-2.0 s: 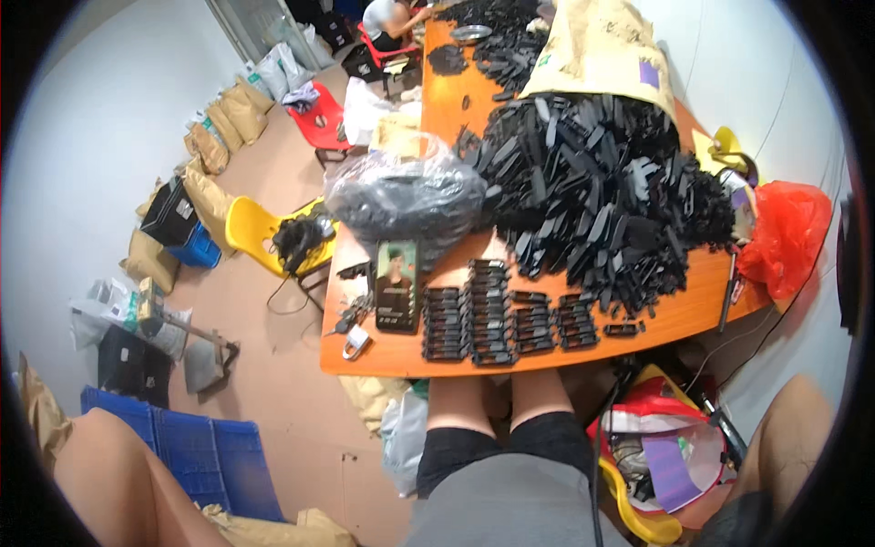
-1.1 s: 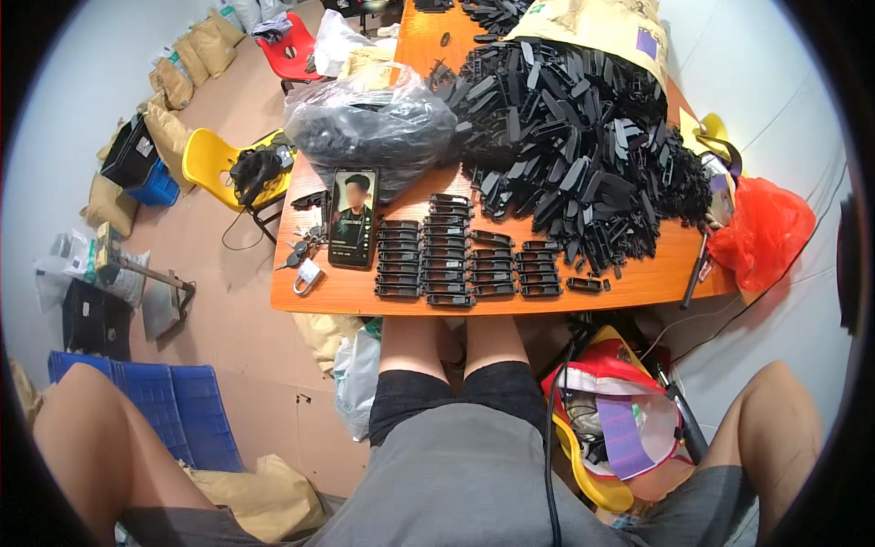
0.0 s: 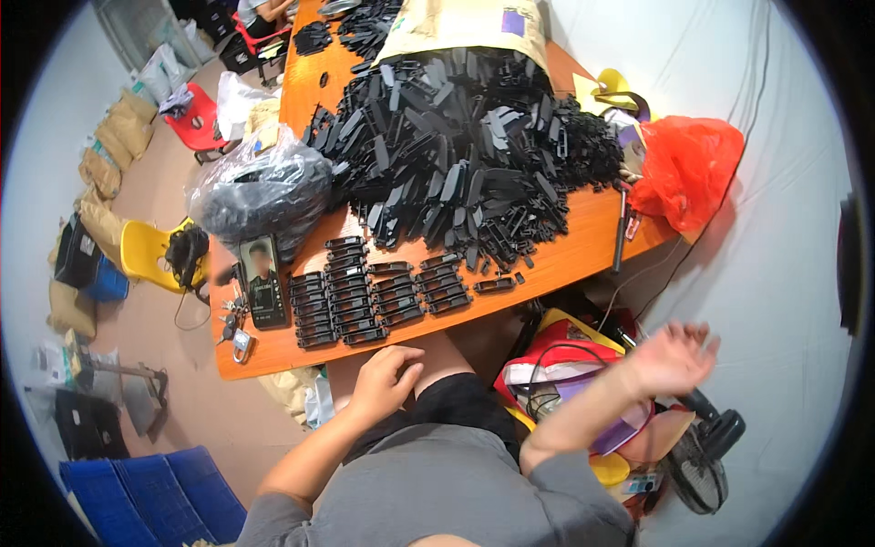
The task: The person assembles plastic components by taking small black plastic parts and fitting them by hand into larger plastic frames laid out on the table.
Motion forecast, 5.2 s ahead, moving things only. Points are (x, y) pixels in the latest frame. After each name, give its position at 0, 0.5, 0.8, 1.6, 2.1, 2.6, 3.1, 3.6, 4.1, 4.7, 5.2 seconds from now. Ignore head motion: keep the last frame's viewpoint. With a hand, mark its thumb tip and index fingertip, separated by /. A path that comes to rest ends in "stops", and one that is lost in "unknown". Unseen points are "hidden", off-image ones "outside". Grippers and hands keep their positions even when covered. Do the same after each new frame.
black plastic frame: hidden hidden hidden (539, 260) (552, 256) (493, 267) (490, 277) stops
left hand: (420, 368)/(419, 353) (470, 309)/(447, 268) (482, 302)/(479, 276) (502, 285)/(529, 246) (534, 260)/(550, 229) (486, 221)/(503, 209) (462, 277)/(469, 268) (470, 282)/(472, 271) stops
right hand: (701, 341)/(699, 319) (503, 267)/(507, 261) (524, 256)/(528, 244) (544, 276)/(549, 263) (554, 268)/(561, 255) (509, 275)/(508, 262) (521, 273)/(520, 267) (551, 251)/(552, 244) (543, 258)/(546, 252) (498, 277)/(497, 273) (494, 282)/(495, 276)

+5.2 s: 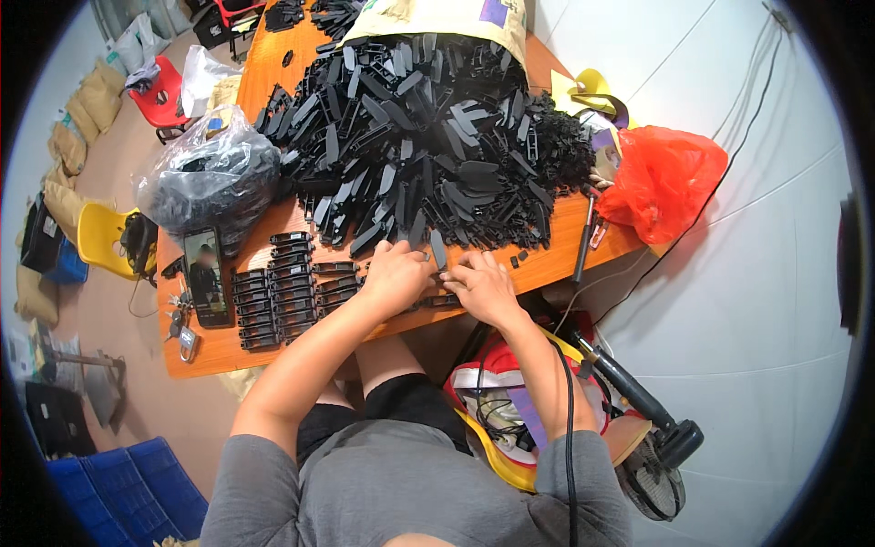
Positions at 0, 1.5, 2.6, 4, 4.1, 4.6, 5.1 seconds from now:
black plastic frame: hidden (469, 255) (445, 278) stops
left hand: (427, 284)/(428, 272) (456, 263)/(461, 245) (442, 311)/(437, 260) (438, 280)/(435, 264) (439, 300)/(432, 268) (441, 322)/(430, 276) (450, 308)/(433, 269)
right hand: (449, 286)/(450, 279) (505, 258)/(505, 252) (495, 256)/(495, 250) (466, 264)/(465, 252) (465, 273)/(461, 266) (455, 279)/(450, 275) (472, 272)/(468, 266)

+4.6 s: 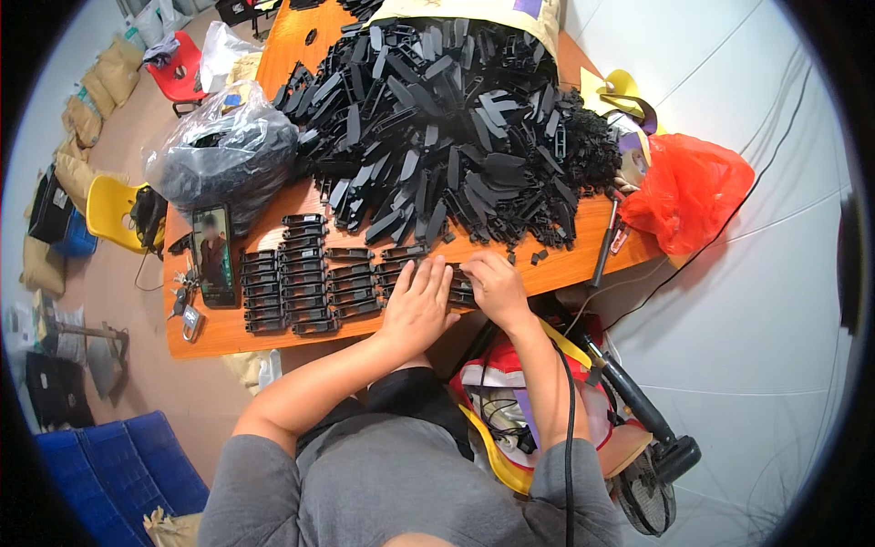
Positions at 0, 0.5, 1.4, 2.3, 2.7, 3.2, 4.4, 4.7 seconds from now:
left hand: (453, 316)/(445, 268) (464, 303)/(449, 260) (454, 244)/(453, 247) (432, 246)/(436, 247) (454, 271)/(449, 240) (465, 302)/(461, 244) (229, 139)/(232, 136) (216, 117)/(222, 111)
right hand: (471, 273)/(467, 268) (490, 266)/(485, 260) (515, 258)/(518, 253) (478, 257)/(471, 250) (494, 257)/(487, 248) (560, 255)/(564, 246) (470, 290)/(469, 281) (468, 290)/(468, 281)

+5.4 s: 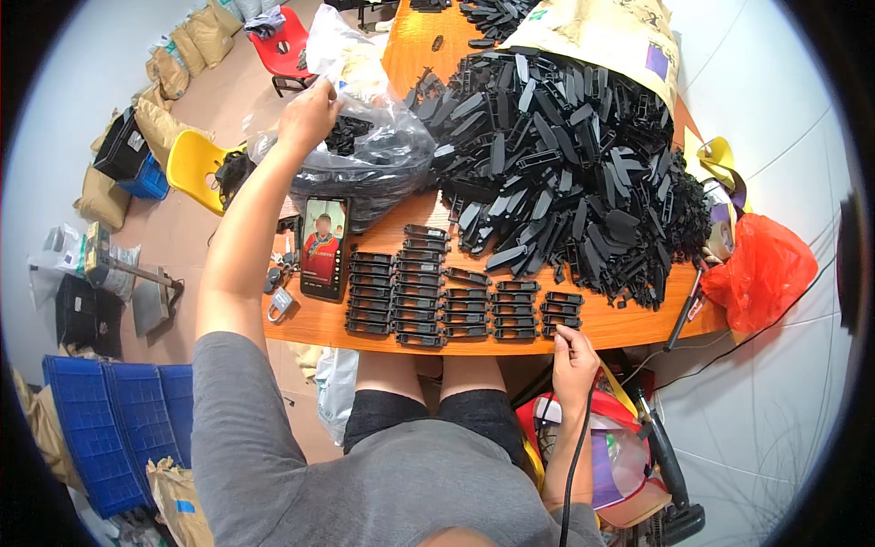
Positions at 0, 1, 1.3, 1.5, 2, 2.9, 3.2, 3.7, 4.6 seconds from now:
handful of small black plastic parts: hidden hidden hidden hidden hidden (484, 301) (490, 301) (461, 317) (474, 323)
left hand: (342, 103)/(332, 101) (399, 151)/(381, 135) (378, 141)/(366, 135) (376, 126)/(359, 120) (353, 112)/(340, 115) (475, 258)/(492, 271) (481, 267)/(496, 276) (456, 283)/(467, 293) (470, 288)/(494, 292)
right hand: (561, 339)/(561, 331) (557, 343)/(557, 334) (561, 352)/(561, 343) (560, 349)/(560, 339) (561, 351)/(562, 341) (489, 326)/(494, 308) (493, 329)/(497, 319) (572, 296)/(570, 295) (556, 291)/(560, 295)

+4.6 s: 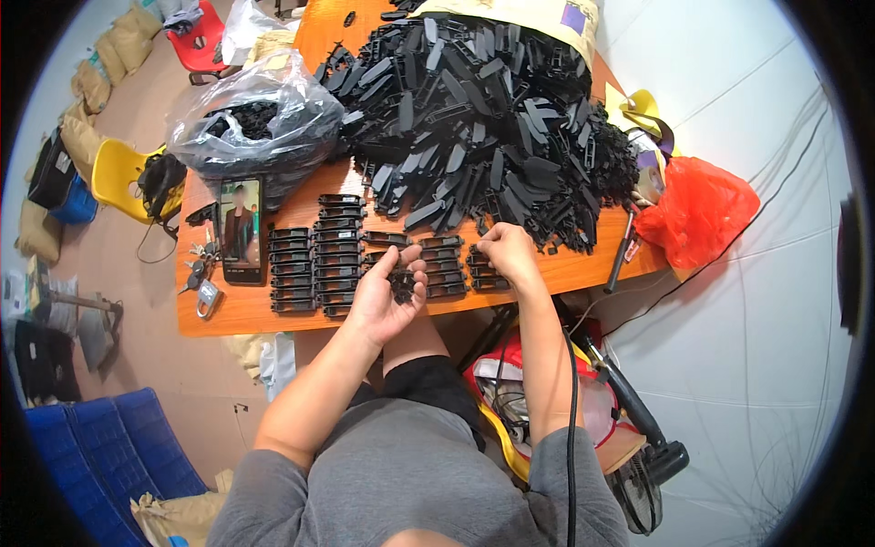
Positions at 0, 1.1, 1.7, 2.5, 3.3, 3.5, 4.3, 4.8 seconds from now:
handful of small black plastic parts: (401, 283) (417, 283) (318, 275) (400, 289) (404, 279) (401, 280) (412, 278) (402, 278)
left hand: (390, 248)/(416, 248) (423, 237)/(437, 257) (305, 238)/(326, 243) (402, 247)/(417, 267) (402, 242)/(421, 252) (396, 244)/(421, 249) (405, 243)/(434, 244) (395, 248)/(419, 245)
right hand: (482, 243)/(486, 247) (444, 253)/(446, 253) (435, 252)/(434, 247) (425, 266)/(428, 261) (490, 245)/(491, 245) (483, 251)/(487, 250) (443, 282)/(440, 271) (484, 266)/(486, 265)

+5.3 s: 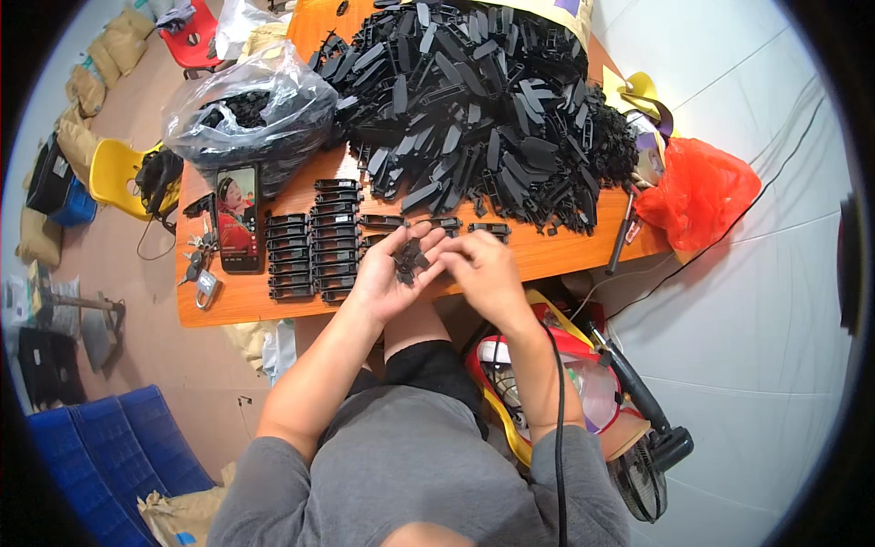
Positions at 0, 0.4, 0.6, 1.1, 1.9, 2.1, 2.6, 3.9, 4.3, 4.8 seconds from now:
handful of small black plastic parts: (409, 261) (417, 262) (418, 263) (397, 257) (402, 264) (411, 265) (401, 271) (380, 261) (383, 260) (381, 245)
left hand: (401, 226)/(425, 224) (409, 229)/(433, 229) (411, 229)/(435, 228) (387, 229)/(409, 226) (393, 233)/(415, 232) (399, 230)/(427, 229) (391, 235)/(418, 230) (369, 229)/(396, 221) (370, 228)/(397, 221) (368, 217)/(395, 208)
right hand: (446, 259)/(447, 247) (434, 274)/(436, 262) (435, 277)/(433, 264) (491, 257)/(493, 259) (484, 259)/(491, 261) (478, 252)/(485, 251) (429, 256)/(428, 242) (400, 260)/(399, 246) (396, 268)/(403, 257) (404, 258)/(406, 252)

